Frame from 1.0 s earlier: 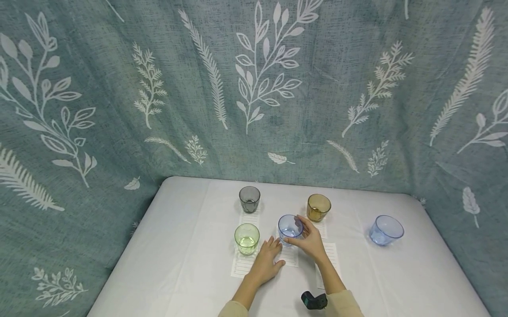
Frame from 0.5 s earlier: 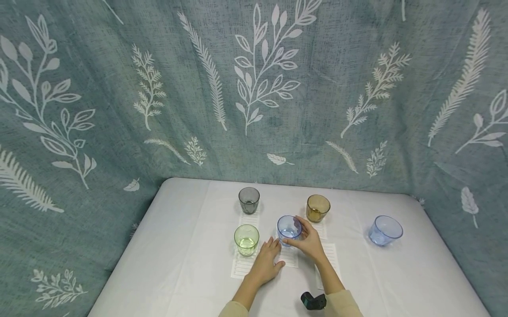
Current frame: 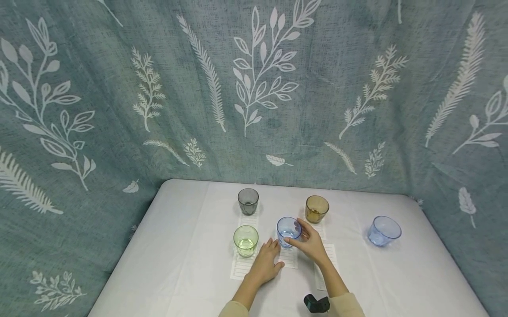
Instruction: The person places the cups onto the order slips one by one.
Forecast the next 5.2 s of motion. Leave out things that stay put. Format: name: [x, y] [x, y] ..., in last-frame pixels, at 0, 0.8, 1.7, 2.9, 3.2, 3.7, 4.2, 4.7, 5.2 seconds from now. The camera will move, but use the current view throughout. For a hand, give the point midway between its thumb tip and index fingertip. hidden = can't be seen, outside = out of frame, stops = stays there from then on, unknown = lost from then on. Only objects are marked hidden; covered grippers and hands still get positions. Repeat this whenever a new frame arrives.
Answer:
light blue glass cup: [383, 231] [383, 231] [383, 231] [384, 231] [384, 236] [371, 243] [346, 248] [335, 250] [333, 252]
left hand: [287, 251] [287, 250] [300, 258] [321, 268] [323, 269] [324, 275] stops
right hand: [297, 226] [303, 227] [392, 224] [390, 225] [390, 230] [378, 237] [352, 242] [341, 243] [338, 245]

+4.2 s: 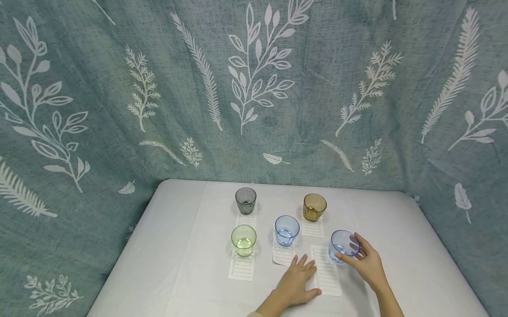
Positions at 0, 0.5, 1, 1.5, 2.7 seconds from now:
light blue glass cup: [344, 246] [333, 248] [330, 249] [330, 250] [331, 255]
right hand: [349, 239] [338, 241] [336, 242] [336, 243] [338, 249]

